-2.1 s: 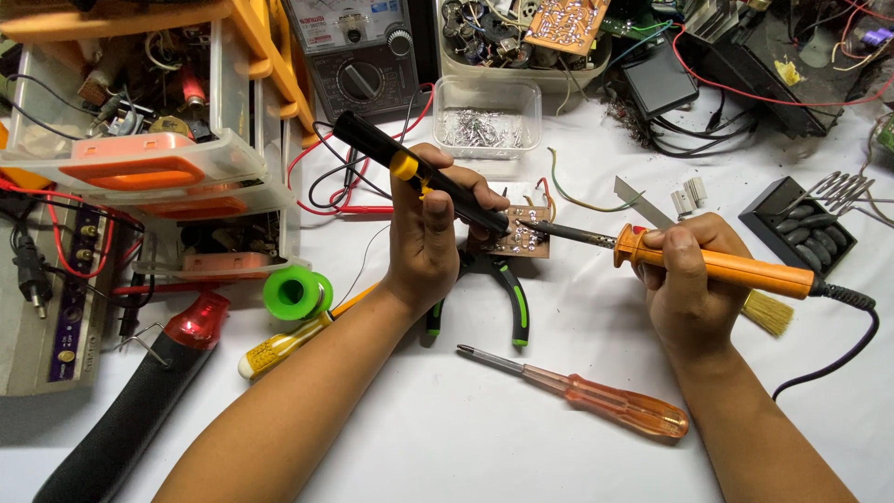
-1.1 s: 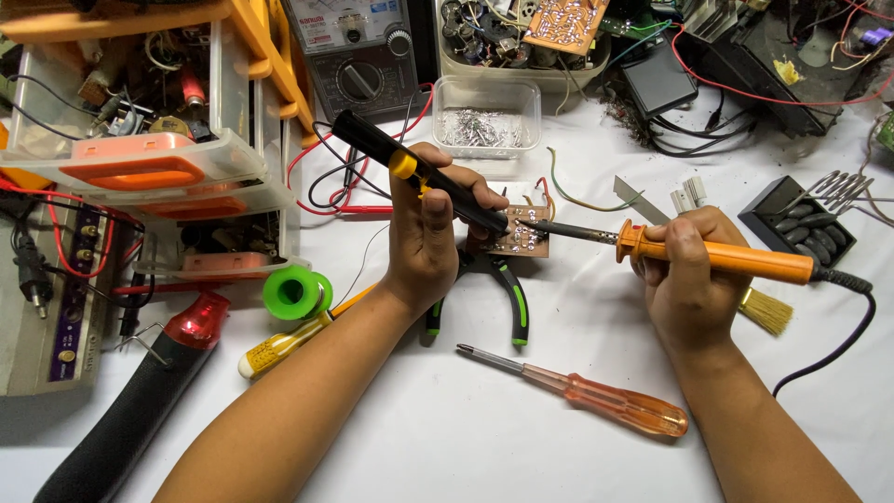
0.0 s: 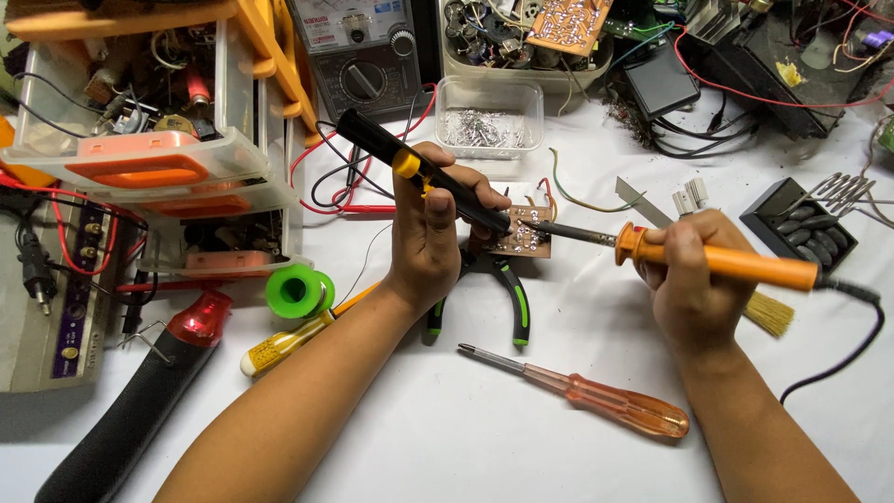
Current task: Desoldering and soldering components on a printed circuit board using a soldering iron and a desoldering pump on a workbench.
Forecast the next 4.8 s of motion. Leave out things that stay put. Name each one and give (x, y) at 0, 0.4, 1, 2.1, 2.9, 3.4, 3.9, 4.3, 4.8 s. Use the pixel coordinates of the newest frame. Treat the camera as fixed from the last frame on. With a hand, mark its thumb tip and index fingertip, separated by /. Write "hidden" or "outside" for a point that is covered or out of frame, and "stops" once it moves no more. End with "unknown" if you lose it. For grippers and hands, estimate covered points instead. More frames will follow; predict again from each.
orange soldering iron: (668, 251) (668, 256) (667, 262) (668, 266) (663, 268) (666, 265) (662, 270) stops
right hand: (682, 224)/(665, 250) (679, 232)/(662, 252) (679, 239)/(659, 256) (680, 243)/(659, 255) (677, 245)/(658, 259) (680, 242)/(662, 255) (674, 245)/(656, 260) stops

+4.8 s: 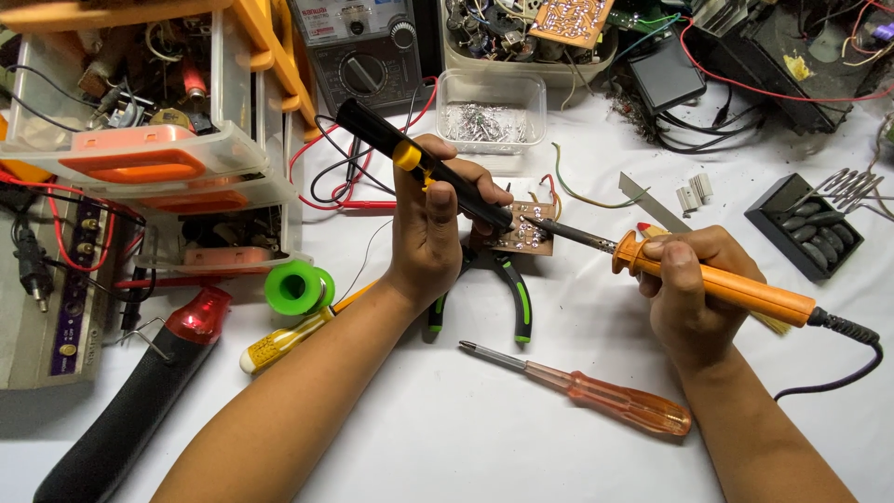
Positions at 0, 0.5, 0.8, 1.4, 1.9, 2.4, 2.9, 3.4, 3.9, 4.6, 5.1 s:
orange soldering iron: (666, 268) (666, 271) (667, 272) (659, 280) (665, 269) (665, 268) (663, 271) (660, 278) (657, 283) (653, 289) (652, 291)
right hand: (678, 244)/(659, 256) (677, 248)/(658, 259) (676, 248)/(658, 259) (667, 257)/(649, 265) (681, 241)/(655, 259) (681, 237)/(657, 258) (678, 241)/(655, 259) (671, 252)/(651, 263) (669, 260)/(651, 270) (662, 267)/(649, 275) (662, 269)/(648, 276)

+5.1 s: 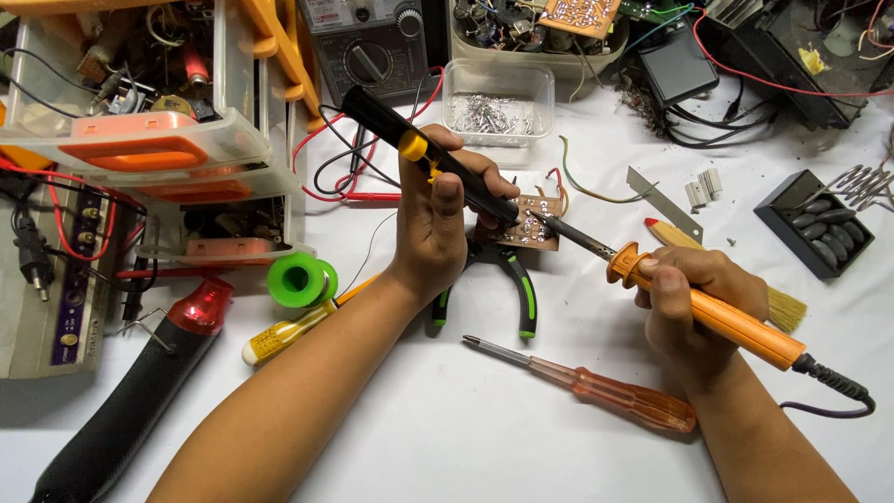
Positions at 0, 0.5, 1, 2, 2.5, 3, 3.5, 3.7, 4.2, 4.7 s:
orange soldering iron: (661, 288) (662, 290) (663, 288) (657, 287) (655, 287) (663, 283) (679, 264) (699, 261) stops
right hand: (672, 266)/(657, 273) (673, 267)/(660, 274) (675, 266)/(659, 273) (670, 264)/(652, 271) (665, 263)/(653, 274) (674, 261)/(657, 270) (695, 245)/(679, 253) (712, 239)/(694, 250) (716, 235)/(694, 250) (717, 230)/(693, 250)

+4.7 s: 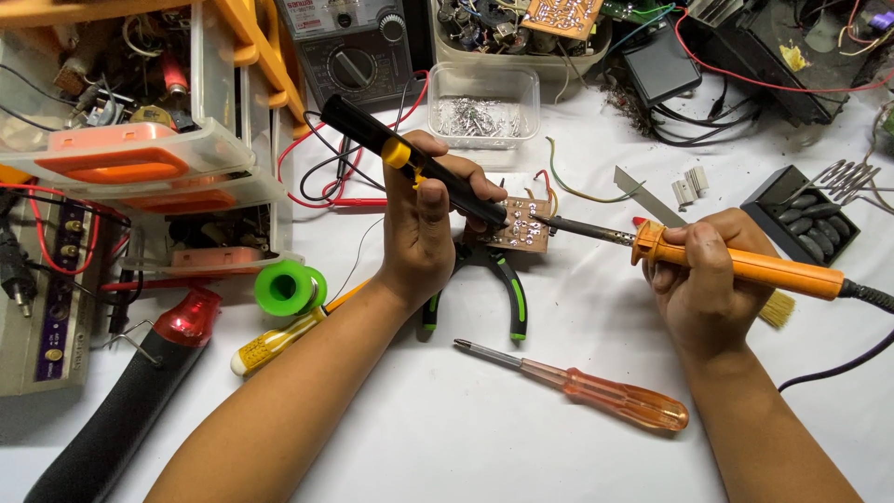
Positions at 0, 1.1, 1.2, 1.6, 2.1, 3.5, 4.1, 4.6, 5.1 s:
black and yellow desoldering pump: (413, 159) (413, 158) (413, 159) (415, 158) (416, 158) (469, 135) (475, 153) (477, 154) (486, 162)
left hand: (433, 186)/(443, 162) (431, 185)/(442, 158) (431, 184)/(442, 160) (433, 184)/(444, 159) (432, 183)/(444, 158) (496, 168)/(495, 137) (503, 184)/(502, 156) (505, 184)/(504, 159) (513, 182)/(517, 170)

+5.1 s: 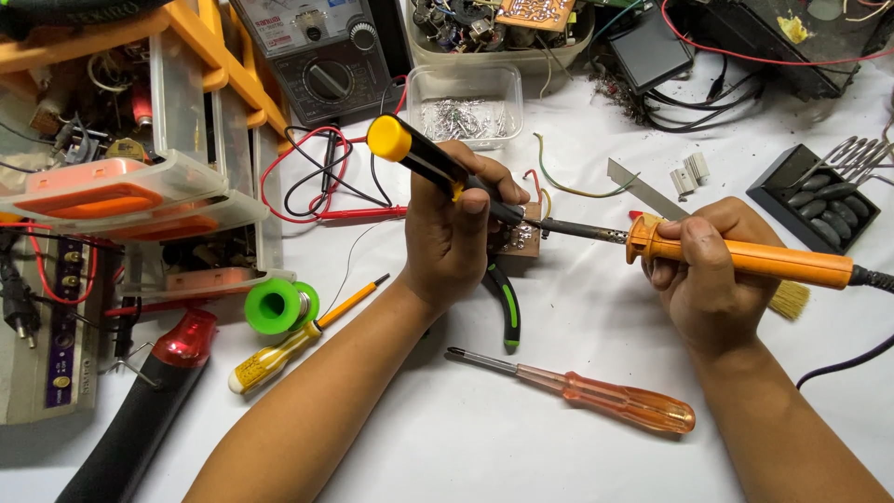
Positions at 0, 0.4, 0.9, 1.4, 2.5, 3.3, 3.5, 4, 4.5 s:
orange soldering iron: (684, 249) (727, 241) (735, 242) (740, 245) (734, 249) (735, 251) (733, 250) stops
black and yellow desoldering pump: (450, 173) (400, 136) (320, 35) (331, 8) (342, 12) outside (367, 4) (364, 10) outside
left hand: (474, 193)/(487, 177) (411, 149)/(383, 77) outside/(334, 44) outside/(346, 12) outside outside outside outside/(381, 2) outside
right hand: (693, 223)/(676, 244) (755, 215)/(723, 233) (760, 214)/(730, 231) (766, 218)/(732, 235) (758, 222)/(723, 241) (755, 226)/(727, 243) stops

